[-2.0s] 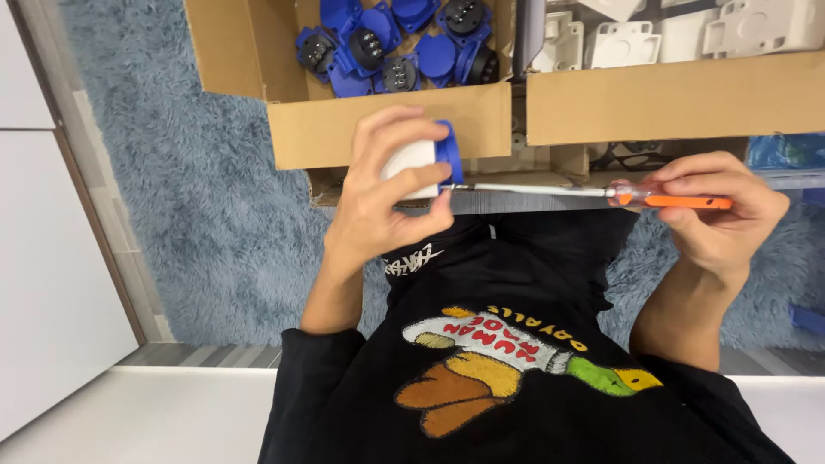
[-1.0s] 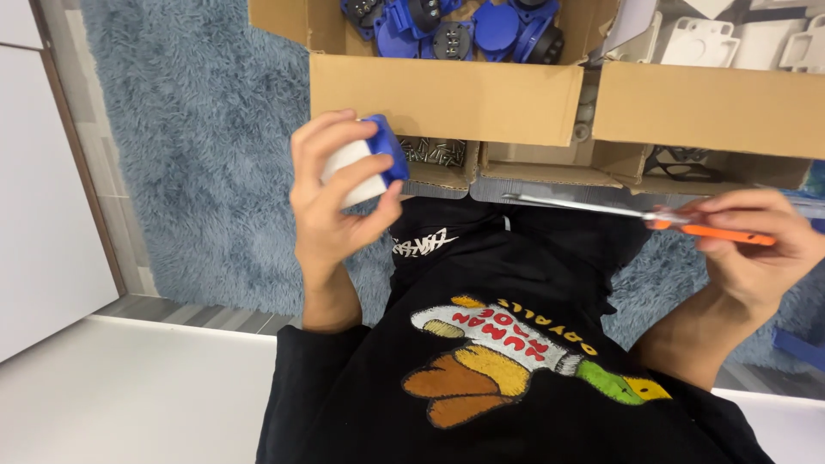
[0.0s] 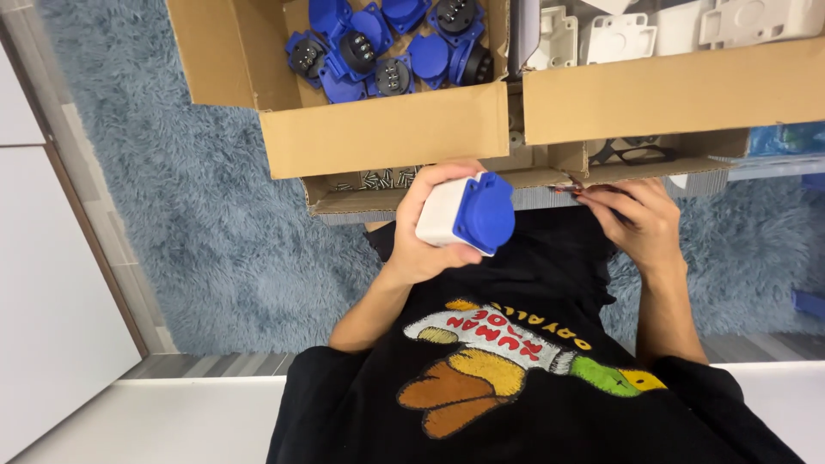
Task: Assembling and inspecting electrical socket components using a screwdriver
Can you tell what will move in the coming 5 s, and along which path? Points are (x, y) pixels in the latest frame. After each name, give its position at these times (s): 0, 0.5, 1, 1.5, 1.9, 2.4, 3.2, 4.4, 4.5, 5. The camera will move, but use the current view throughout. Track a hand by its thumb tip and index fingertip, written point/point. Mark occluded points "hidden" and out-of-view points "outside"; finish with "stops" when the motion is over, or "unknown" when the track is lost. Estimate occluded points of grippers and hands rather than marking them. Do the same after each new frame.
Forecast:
white plastic socket housing: (442, 214) (530, 226) (520, 213) (539, 261) (526, 270) (520, 253) (513, 242) (465, 251) (468, 257) (337, 249)
blue socket with flip lid and black terminal block: (486, 213) (558, 228) (594, 236) (590, 238) (570, 239) (555, 239) (530, 239) (496, 246) (512, 244) (563, 234)
orange-handled screwdriver: (577, 191) (554, 181) stops
black rubber gasket: hidden hidden (585, 235) (588, 242) (570, 245) (565, 240) (666, 267) hidden hidden hidden
left hand: (477, 258)/(467, 174) (548, 279)/(536, 196) (538, 265)/(513, 195) (523, 224)/(554, 227) (519, 247)/(555, 213) (524, 250)/(547, 210) (508, 258)/(518, 202) (489, 279)/(479, 217) (468, 274)/(480, 212) (346, 279)/(324, 236)
right hand: (584, 197)/(589, 194) (547, 264)/(579, 202) (570, 258)/(606, 203) (579, 274)/(621, 214) (564, 252)/(596, 214) (583, 235)/(564, 209) (685, 273)/(682, 266) (497, 272)/(505, 240) (508, 269)/(519, 238) (560, 260)/(583, 220)

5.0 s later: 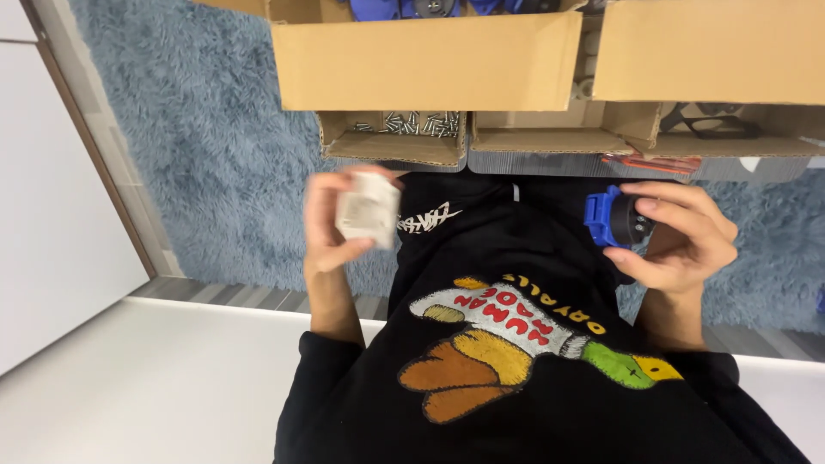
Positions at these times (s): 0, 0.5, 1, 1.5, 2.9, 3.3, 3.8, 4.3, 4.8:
white plastic socket housing: (369, 210) (366, 173) (389, 180) stops
blue socket with flip lid and black terminal block: (616, 217) (604, 211) (545, 226) (541, 213) (588, 125) (601, 127) (587, 128) (579, 131) (576, 134)
orange-handled screwdriver: (612, 159) (612, 159) (612, 159) (612, 159) (593, 190) (610, 177) (583, 201) (577, 202) (585, 192)
left hand: (370, 240)/(350, 190) (410, 174)/(360, 188) (455, 249)/(431, 203) (518, 239)/(552, 172) (533, 115)/(601, 105) (554, 117)/(632, 92) (529, 118)/(615, 124) (512, 128)/(602, 129) (512, 129)/(598, 134)
right hand: (607, 245)/(644, 204) (583, 231)/(618, 196) (538, 246)/(555, 222) (593, 196)/(600, 173) (605, 205)/(601, 177) (628, 187)/(621, 166) (596, 210)/(598, 173) (588, 205)/(586, 172) (586, 196)/(577, 171)

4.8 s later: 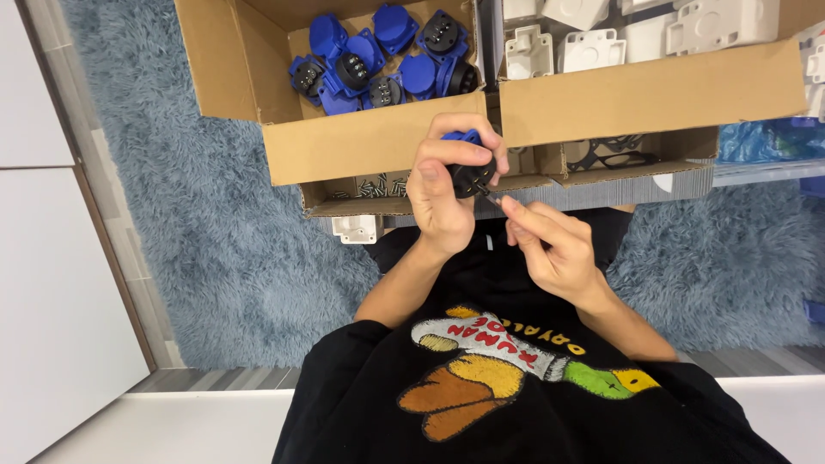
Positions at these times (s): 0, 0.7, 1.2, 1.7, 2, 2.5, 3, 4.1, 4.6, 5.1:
blue socket with flip lid and black terminal block: (468, 164) (473, 160) (471, 159) (472, 166) (466, 162) (470, 156) (478, 158) (473, 156) (473, 143) (471, 170)
orange-handled screwdriver: (522, 220) (515, 226) (520, 215) (513, 231) (515, 219) (512, 217) (514, 221) (507, 243) (552, 210) (556, 205)
left hand: (421, 166)/(486, 163) (427, 153)/(492, 155) (426, 152)/(491, 153) (424, 161)/(493, 162) (418, 158)/(486, 157) (427, 148)/(492, 148) (434, 152)/(499, 154) (423, 150)/(491, 152) (482, 179)/(479, 85) (472, 199)/(474, 138)
right hand: (515, 220)/(500, 200) (519, 230)/(501, 207) (513, 215)/(497, 194) (512, 229)/(500, 206) (510, 219)/(494, 201) (506, 220)/(489, 201) (507, 222)/(495, 201) (510, 237)/(495, 206) (559, 206)/(540, 176) (552, 204)/(534, 185)

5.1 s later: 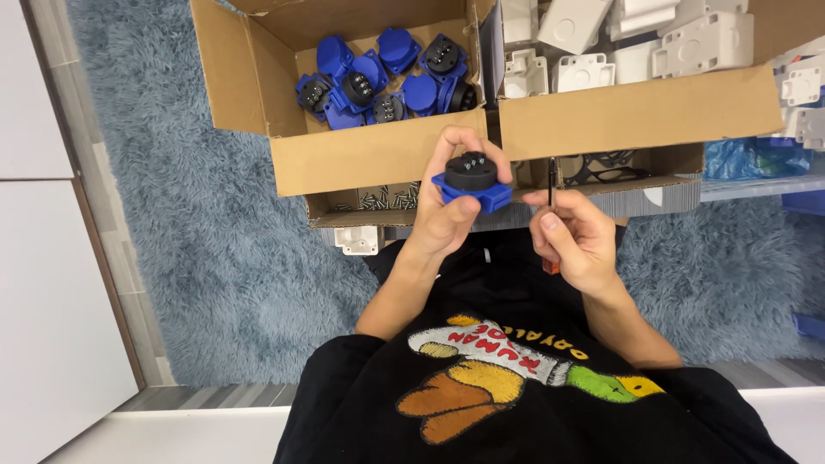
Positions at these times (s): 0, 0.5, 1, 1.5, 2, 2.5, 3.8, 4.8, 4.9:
blue socket with flip lid and black terminal block: (472, 182) (490, 168) (486, 182) (512, 193) (516, 210) (524, 221) (524, 208) (454, 191) (455, 187)
orange-handled screwdriver: (552, 217) (551, 212) (559, 208) (567, 217) (576, 220) (587, 208) (593, 235) (563, 241) (555, 247)
left hand: (473, 209)/(474, 153) (461, 180)/(495, 137) (455, 165)/(485, 151) (482, 187)/(522, 154) (486, 193)/(525, 179) (502, 200)/(538, 203) (558, 250)/(537, 161) (451, 189)/(458, 158) (423, 177)/(455, 147)
right hand: (548, 216)/(531, 198) (543, 211)/(530, 193) (533, 210)/(535, 184) (513, 213)/(550, 171) (521, 250)/(542, 188) (608, 206)/(549, 204) (542, 216)/(544, 193) (554, 252)/(522, 219) (535, 246)/(512, 229)

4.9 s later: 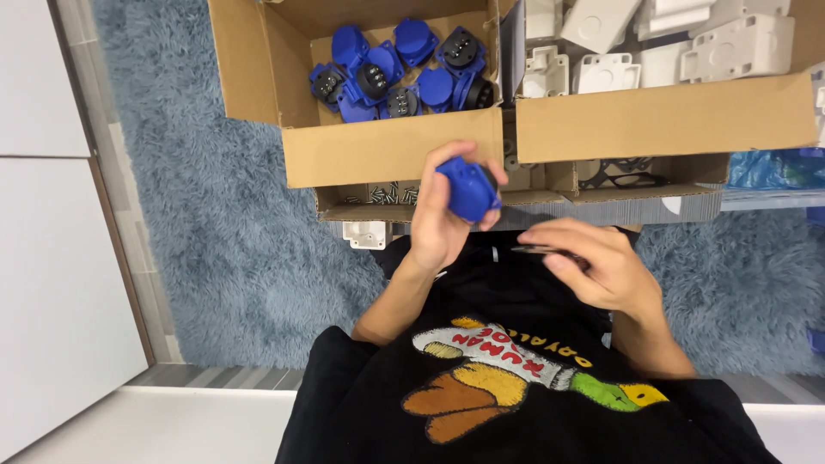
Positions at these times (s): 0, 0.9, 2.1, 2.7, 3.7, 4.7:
white plastic socket housing: (366, 233) (366, 233) (366, 233) (366, 233) (429, 262) (477, 249)
blue socket with flip lid and black terminal block: (468, 189) (360, 197) (436, 39) stops
orange-handled screwdriver: (567, 255) (539, 214) stops
left hand: (436, 177)/(470, 148) (310, 174)/(374, 155) (425, 70)/outside (276, 261)/(268, 243) (418, 298)/(400, 250) (492, 280)/(476, 239)
right hand: (546, 254)/(524, 235) (526, 225)/(505, 223) (522, 229)/(514, 229) (496, 240)/(490, 244) (470, 294)/(451, 222) (499, 308)/(506, 212)

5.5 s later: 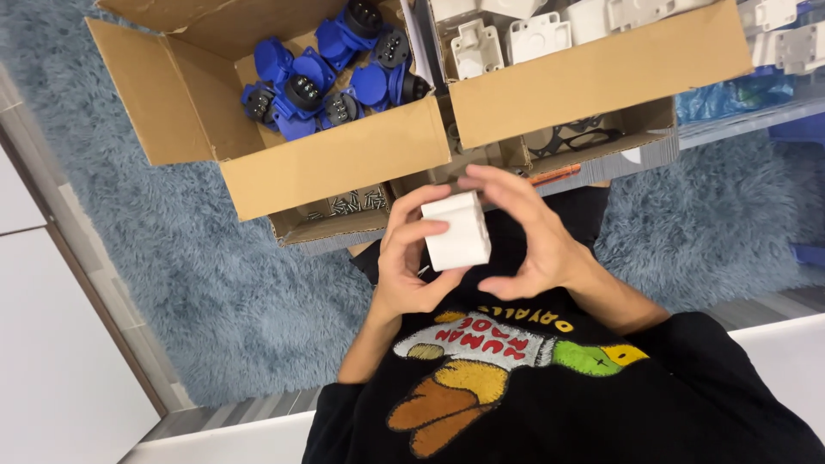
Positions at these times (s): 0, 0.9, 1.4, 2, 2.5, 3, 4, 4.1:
white plastic socket housing: (455, 231) (468, 231) (465, 223) (464, 239) (465, 236) (476, 249) (597, 95) (604, 55)
left hand: (471, 262)/(446, 227) (452, 263)/(444, 191) (484, 270)/(445, 211) (447, 277)/(453, 200) (478, 266)/(479, 254) (463, 303)/(445, 200) (478, 284)/(482, 265) (484, 287)/(492, 271)
right hand: (474, 285)/(481, 183) (471, 256)/(493, 200) (492, 276)/(485, 187) (481, 253)/(479, 253) (485, 278)/(473, 188) (481, 266)/(482, 243) (611, 135)/(606, 113) (622, 97)/(616, 58)

